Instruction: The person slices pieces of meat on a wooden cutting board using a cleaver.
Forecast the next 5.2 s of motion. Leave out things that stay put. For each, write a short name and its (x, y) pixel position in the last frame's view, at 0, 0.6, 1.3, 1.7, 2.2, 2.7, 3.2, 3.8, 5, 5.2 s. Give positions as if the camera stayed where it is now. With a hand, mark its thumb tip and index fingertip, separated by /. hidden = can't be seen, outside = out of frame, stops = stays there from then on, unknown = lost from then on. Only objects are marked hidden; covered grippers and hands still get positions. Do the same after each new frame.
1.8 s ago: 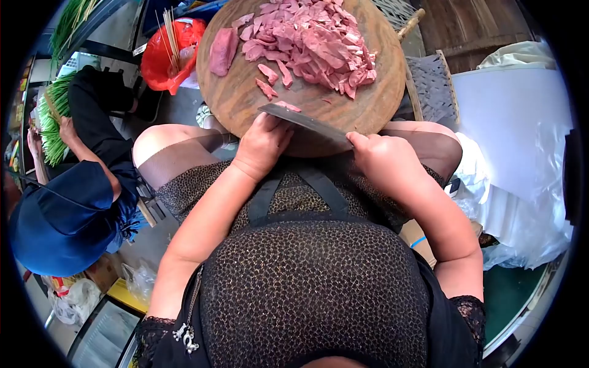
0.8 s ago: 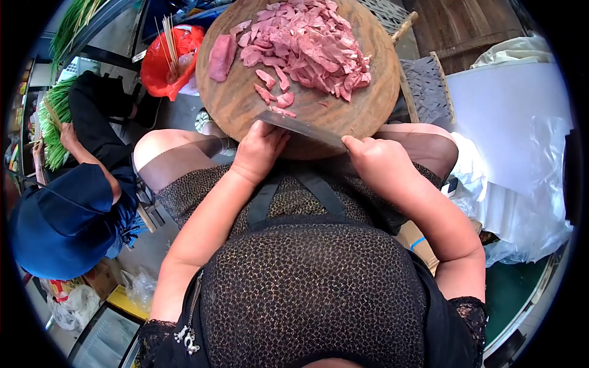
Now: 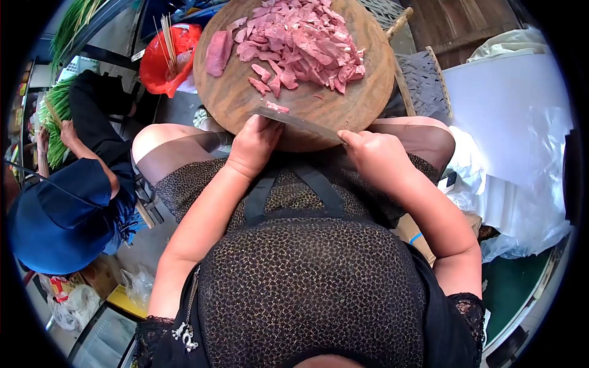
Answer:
steel cleaver: (298, 124) (265, 112) (290, 124) (266, 107) (284, 117) (281, 97) (279, 118) (287, 124) (268, 120) (267, 111)
left hand: (279, 130)/(284, 115) (278, 129)/(279, 113) (277, 131)/(279, 116) (270, 130)/(276, 115) (267, 131)/(274, 116) (267, 128)/(275, 111) (267, 129)/(276, 113) (269, 132)/(276, 117) (264, 135)/(271, 118) (264, 133)/(273, 118)
right hand: (352, 146)/(350, 140) (318, 131)/(319, 131) (345, 146)/(345, 143) (315, 124)/(317, 127) (339, 142)/(337, 138) (319, 116)/(319, 110) (334, 142)/(333, 139) (339, 147)/(338, 142) (321, 143)/(322, 142) (307, 127)/(307, 126)

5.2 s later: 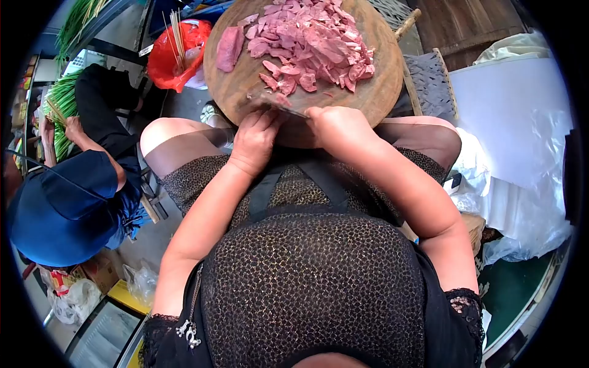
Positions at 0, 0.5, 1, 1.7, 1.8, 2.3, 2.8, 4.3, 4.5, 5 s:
steel cleaver: (278, 107) (302, 128) (271, 106) (284, 116) (268, 105) (305, 105) (306, 112) (272, 81) (306, 44) (345, 75)
small piece of raw meat: (275, 109) (281, 110) (278, 110) (275, 110) (275, 109) (277, 101) (280, 112) (280, 114) (275, 96) hidden
left hand: (274, 129)/(284, 114) (274, 122)/(278, 110) (273, 123)/(282, 110) (271, 124)/(278, 114) (272, 126)/(279, 116) (276, 115)/(283, 111) (276, 120)/(281, 116) (274, 124)/(281, 117) (272, 104)/(272, 100) (283, 73)/(275, 71)
right hand: (318, 124)/(318, 123) (339, 148)/(341, 142) (318, 125)/(319, 126) (322, 134)/(326, 135) (310, 124)/(315, 126) (341, 136)/(346, 133) (343, 141)/(347, 141) (309, 107)/(314, 104) (340, 83)/(342, 78) (364, 114)/(365, 114)

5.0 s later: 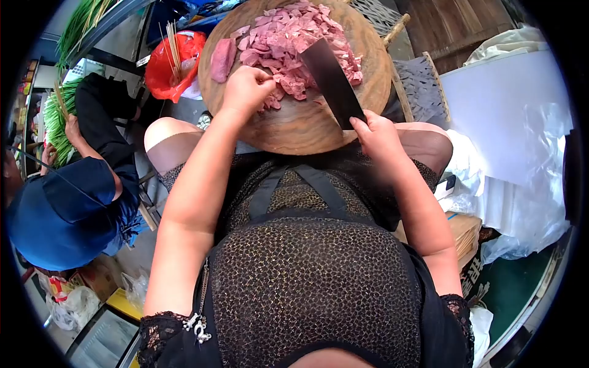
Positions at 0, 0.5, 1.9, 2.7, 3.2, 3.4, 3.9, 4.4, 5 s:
steel cleaver: (332, 83) (333, 83) (331, 84) (307, 103) (269, 141) (276, 138) (288, 127) (302, 98) (296, 69)
thick chunk of raw meat: (223, 59) (223, 59) (223, 59) (223, 59) (223, 59) (223, 59) (227, 54) (207, 50) (280, 109)
marbled slice of raw meat: (293, 86) (294, 89) (282, 122) (277, 126) (276, 125) (279, 122) hidden hidden hidden
left hand: (273, 83)/(266, 81) (289, 93)/(295, 82) (273, 130)/(271, 123) (260, 141)/(251, 124) (265, 146)/(262, 141) (266, 148)/(263, 141) (237, 60)/(221, 40) (207, 60)/(200, 45) (272, 118)/(275, 97)
right hand: (352, 120)/(353, 119) (352, 120)/(353, 119) (351, 120)/(353, 120) (339, 145)/(337, 140) (312, 164)/(313, 158) (322, 155)/(321, 152) (330, 149)/(327, 144) (335, 128)/(335, 124) (326, 94)/(326, 90)

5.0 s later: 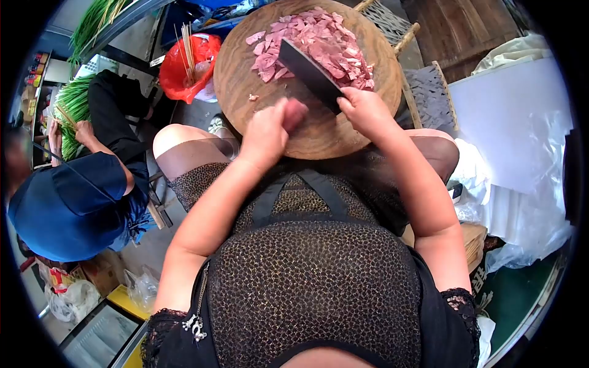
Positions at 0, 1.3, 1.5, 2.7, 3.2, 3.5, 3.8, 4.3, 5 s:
steel cleaver: (310, 75) (327, 135) (325, 134) (305, 103) (321, 132) (311, 125) (296, 115) (316, 126) (307, 126)
thick chunk of raw meat: (294, 114) (301, 131) (301, 131) (302, 117) (300, 129) (298, 128) (297, 126) stops
left hand: (286, 122)/(290, 102) (309, 141)/(315, 124) (307, 141)/(314, 124) (306, 138)/(312, 125) (309, 135)/(316, 124) (303, 138)/(309, 124) (305, 138)/(309, 127) (303, 137)/(309, 125) (303, 137)/(308, 121)
right hand: (339, 100)/(339, 97) (373, 168)/(370, 154) (372, 169)/(369, 156) (344, 128)/(345, 128) (370, 161)/(369, 157) (360, 151)/(361, 150) (341, 138)/(343, 140) (362, 151)/(358, 141) (358, 151)/(359, 150)

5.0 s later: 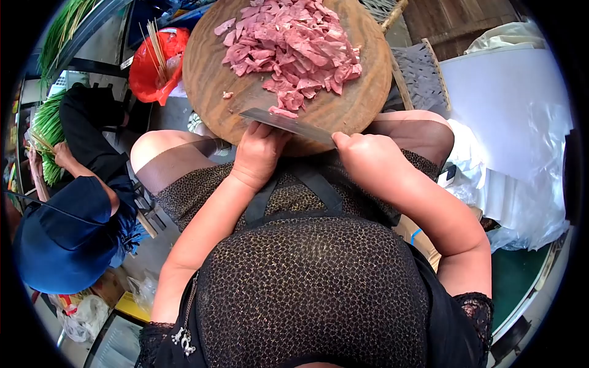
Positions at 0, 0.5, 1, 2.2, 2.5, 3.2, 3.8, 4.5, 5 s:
steel cleaver: (289, 125) (276, 110) (303, 135) (298, 107) (297, 134) (279, 125) (267, 112) (279, 99) (279, 99)
thick chunk of raw meat: (280, 124) (279, 122) hidden (281, 126) hidden hidden hidden hidden (172, 79)
left hand: (285, 136)/(290, 118) (285, 136)/(286, 122) (287, 137)/(291, 120) (285, 140)/(288, 126) (285, 139)/(287, 127) (284, 142)/(288, 124) (279, 145)/(278, 130) (268, 134)/(268, 120) (206, 79)/(191, 70)
right hand: (348, 151)/(348, 148) (313, 127)/(313, 121) (361, 162)/(359, 154) (337, 132)/(330, 120) (352, 160)/(348, 146) (335, 146)/(336, 146) (315, 130)/(319, 126) (323, 124)/(328, 121) (325, 123)/(330, 122)

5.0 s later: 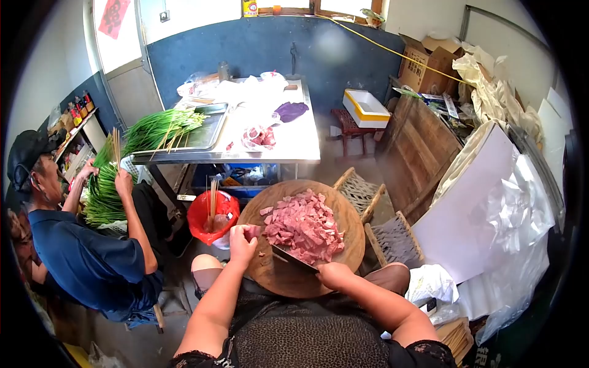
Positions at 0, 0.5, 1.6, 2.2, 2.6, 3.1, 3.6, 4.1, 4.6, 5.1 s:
steel cleaver: (294, 259) (297, 269) (297, 279) (296, 279) (300, 284) (310, 267) (311, 266) (310, 267) (303, 256) (290, 277)
thin slice of raw meat: hidden hidden hidden (286, 237) (285, 235) (272, 240) (285, 265) (290, 267) (283, 269) (283, 266)
left hand: (254, 238)/(248, 231) (290, 261)/(295, 257) (294, 253)/(293, 248) (285, 243)/(281, 241) (282, 232)/(282, 230) (271, 241)/(271, 239) (284, 268)/(282, 267) (290, 273)/(288, 271) (273, 287)/(274, 280) (279, 278)/(286, 271)
right hand: (318, 274)/(322, 275) (317, 278)/(319, 278) (328, 289)/(323, 283) (328, 288)/(322, 282) (329, 285)/(324, 282) (332, 283)/(336, 280) (332, 283)/(337, 280) (332, 284)/(337, 282) (324, 278)/(324, 273) (312, 289)/(313, 288)

